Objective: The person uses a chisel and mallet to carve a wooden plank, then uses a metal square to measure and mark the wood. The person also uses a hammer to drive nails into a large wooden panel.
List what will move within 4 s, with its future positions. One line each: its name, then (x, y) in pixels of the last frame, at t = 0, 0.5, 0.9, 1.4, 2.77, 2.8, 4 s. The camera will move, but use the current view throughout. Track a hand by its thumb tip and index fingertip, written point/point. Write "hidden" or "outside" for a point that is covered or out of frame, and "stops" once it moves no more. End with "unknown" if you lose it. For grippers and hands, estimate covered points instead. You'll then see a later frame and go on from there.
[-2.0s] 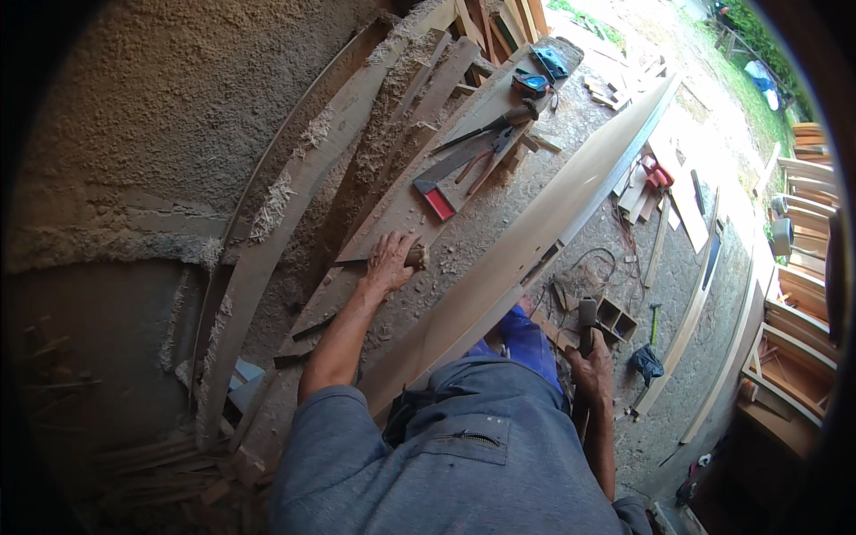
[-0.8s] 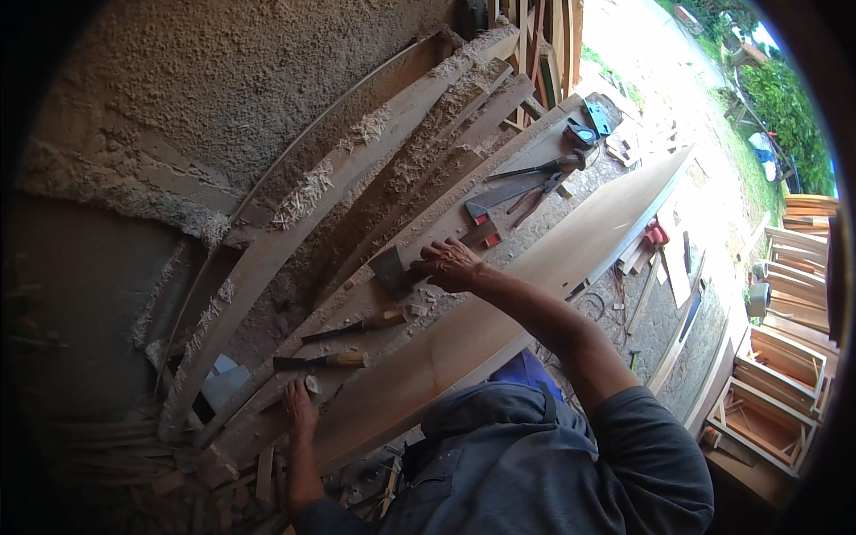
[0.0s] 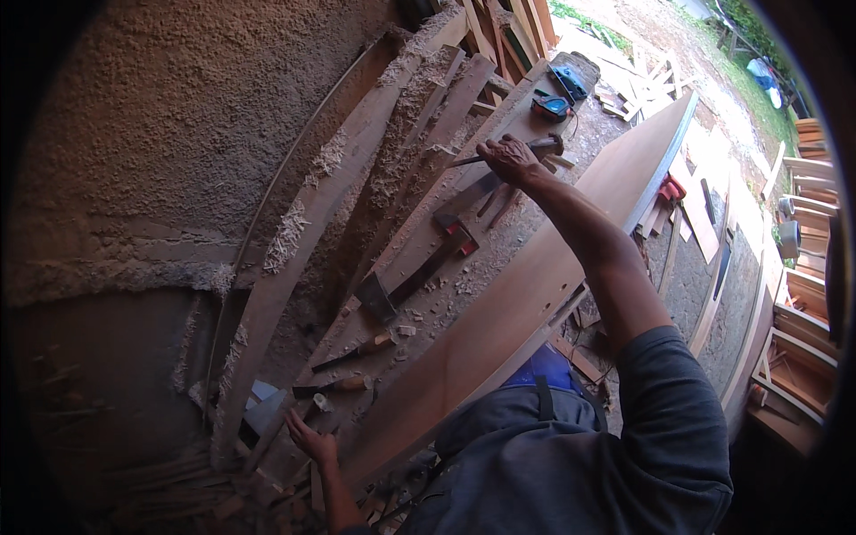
large chisel with mushroomed wooden handle: (511, 152) (531, 322) (570, 365) (565, 345) (527, 363) (537, 352) (633, 251)
left hand: (323, 429)/(294, 410) (517, 364)/(482, 314) (557, 381)/(553, 368) (570, 377)/(562, 342) (546, 366)/(539, 360) (555, 356)/(550, 346) (633, 265)/(628, 261)
right hand: (490, 159)/(483, 152) (566, 276)/(559, 273) (553, 323)/(562, 308) (524, 323)/(549, 278) (487, 337)/(488, 318) (497, 330)/(498, 310) (646, 222)/(641, 207)

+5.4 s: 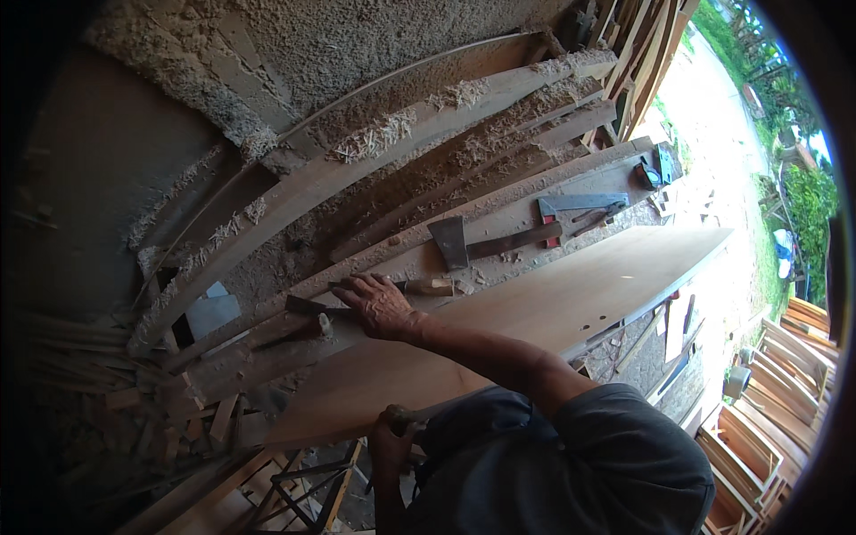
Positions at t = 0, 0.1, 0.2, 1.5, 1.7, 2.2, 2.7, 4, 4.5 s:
hatchet with dark wooden handle: (479, 246) (479, 246) (477, 243) (652, 417) (655, 417) (654, 406) (653, 387) (720, 352) (726, 349)
large chisel with mushroomed wooden handle: (396, 423) (386, 415) (375, 401) (619, 338) (603, 363) (623, 332) (658, 306) stops
left hand: (413, 423)/(397, 410) (404, 415)/(387, 400) (397, 405)/(379, 392) (632, 346)/(633, 343) (613, 369)/(617, 365) (634, 345)/(634, 340) (663, 324)/(660, 318) (663, 321)/(661, 318) (657, 316)/(656, 314)
right hand: (357, 310)/(339, 289) (445, 270)/(435, 243) (487, 260)/(476, 235) (646, 416)/(641, 409) (648, 418)/(644, 409) (651, 411)/(644, 399) (632, 387)/(645, 381) (709, 352)/(714, 345) (715, 336)/(721, 330)

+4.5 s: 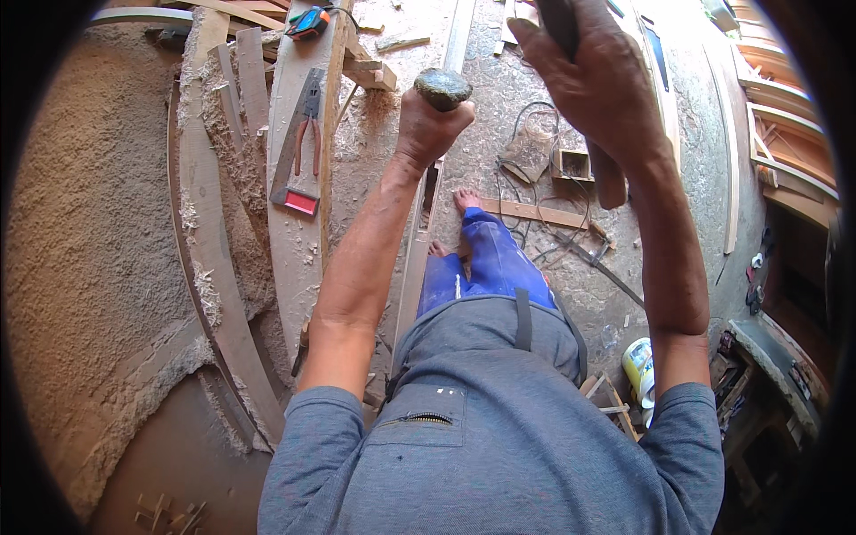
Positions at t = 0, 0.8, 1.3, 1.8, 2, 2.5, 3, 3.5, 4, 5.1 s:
hatchet with dark wooden handle: (568, 40) (539, 98) (550, 61) (545, 13) (505, 72) (507, 14) (518, 94) (558, 145) (544, 173) (485, 83)
large chisel with mushroomed wooden handle: (441, 96) (435, 95) (438, 89) (438, 95) (438, 104) (434, 104) (425, 114) (360, 119) (435, 121) (446, 159)
left hand: (465, 107)/(463, 105) (463, 100)/(459, 98) (464, 100)/(460, 106) (459, 106)/(458, 106) (457, 107)/(456, 108) (457, 111)/(451, 117) (459, 129)/(453, 132) (411, 109)/(402, 118) (464, 123)/(457, 121) (467, 154)/(457, 154)
right hand: (517, 51)/(527, 25) (520, 116)/(535, 99) (509, 78)/(524, 66) (497, 27)/(521, 16) (494, 99)/(504, 68) (493, 41)/(506, 27) (486, 105)/(506, 104) (533, 148)/(549, 153) (518, 178)/(534, 178) (497, 110)/(500, 86)

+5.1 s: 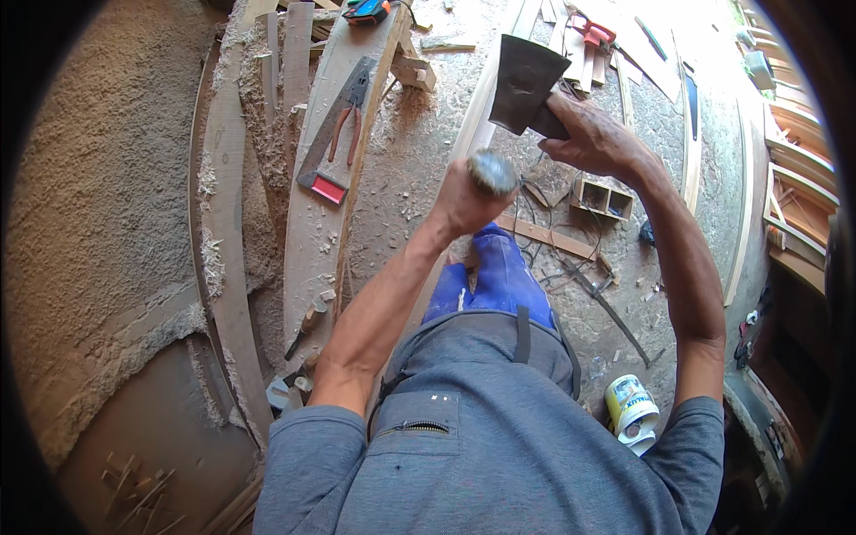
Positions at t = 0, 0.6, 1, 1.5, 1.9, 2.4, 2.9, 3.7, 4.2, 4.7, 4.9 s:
hatchet with dark wooden handle: (542, 110) (554, 218) (525, 245) (466, 254) (543, 266) (477, 247) (519, 252) (562, 244) (560, 247) (581, 167) (562, 185)
large chisel with mushroomed wooden handle: (490, 175) (402, 227) (425, 250) (408, 193) (413, 276) (421, 282) (428, 288) (464, 133) (479, 117) (481, 135) (481, 131)
left hand: (511, 175)/(501, 172) (458, 213)/(440, 214) (463, 241)/(450, 241) (453, 217)/(455, 204) (457, 268)/(439, 269) (432, 249)/(427, 233) (468, 263)/(453, 266) (498, 136)/(488, 141) (499, 134)/(497, 138) (501, 139)/(497, 144) (500, 141)/(496, 146)
right hand: (548, 139)/(555, 115) (530, 232)/(542, 213) (513, 272)/(529, 226) (488, 293)/(499, 269) (520, 283)/(537, 259) (464, 327)/(479, 277) (511, 277)/(527, 255) (542, 262)/(552, 239) (539, 262)/(547, 239) (550, 188)/(559, 158) (539, 202)/(547, 171)

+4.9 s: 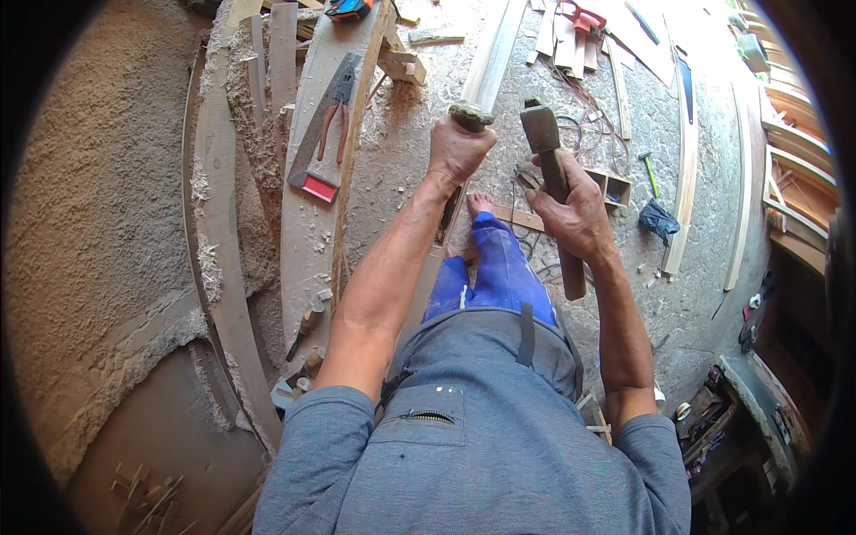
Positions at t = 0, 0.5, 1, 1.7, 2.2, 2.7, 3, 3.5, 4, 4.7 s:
hatchet with dark wooden handle: (552, 171) (562, 152) (556, 195) (542, 168) (546, 75) (579, 42) (524, 133) (528, 184) (305, 252) (299, 267)
large chisel with mushroomed wooden handle: (468, 122) (408, 78) (461, 116) (469, 113) (468, 109) (468, 119) (467, 139) (341, 172) (352, 379) (302, 339)
left hand: (489, 131)/(484, 136) (460, 70)/(451, 81) (486, 119)/(481, 125) (490, 125)/(492, 120) (488, 122)/(488, 118) (491, 132)/(489, 126) (508, 143)/(495, 143) (389, 171)/(374, 168) (369, 365)/(351, 351) (336, 323)/(295, 324)
right hand: (530, 190)/(537, 158) (535, 177)/(540, 150) (537, 210)/(543, 189) (524, 185)/(529, 158) (552, 103)/(543, 83) (556, 70)/(558, 55) (520, 157)/(527, 130) (519, 199)/(526, 160) (335, 246)/(314, 245) (306, 309)/(286, 298)

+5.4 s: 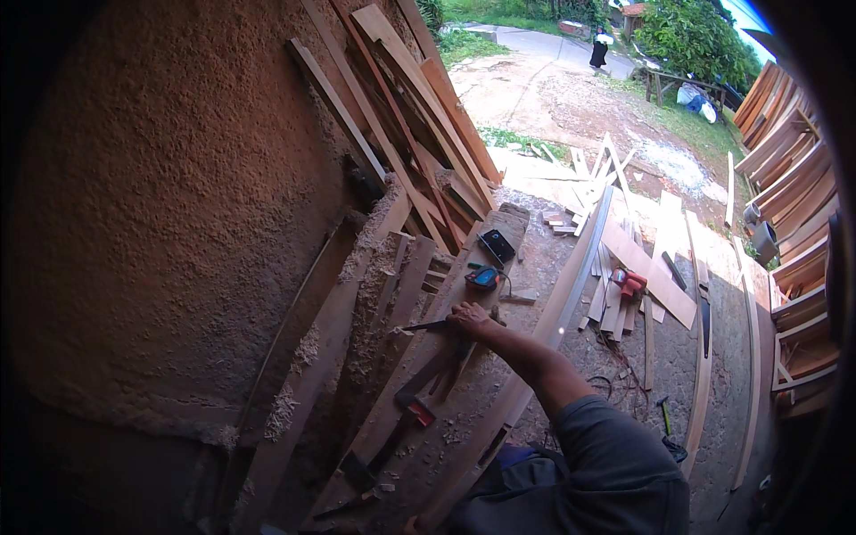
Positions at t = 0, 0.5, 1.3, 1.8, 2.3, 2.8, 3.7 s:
black metal mortise lock: (496, 246) (496, 246) (490, 227) (493, 372) (493, 432) (472, 437) (468, 434)
left hand: (427, 505)/(416, 506) (417, 486)/(406, 488) (404, 512)/(388, 510) (454, 471)/(443, 452) (458, 462)/(446, 443) stops
right hand: (455, 328)/(449, 324) (452, 293)/(447, 280) (488, 239)/(494, 222) (508, 357)/(491, 356) (513, 420)/(509, 423) (485, 427)/(490, 431) (473, 422)/(484, 424)

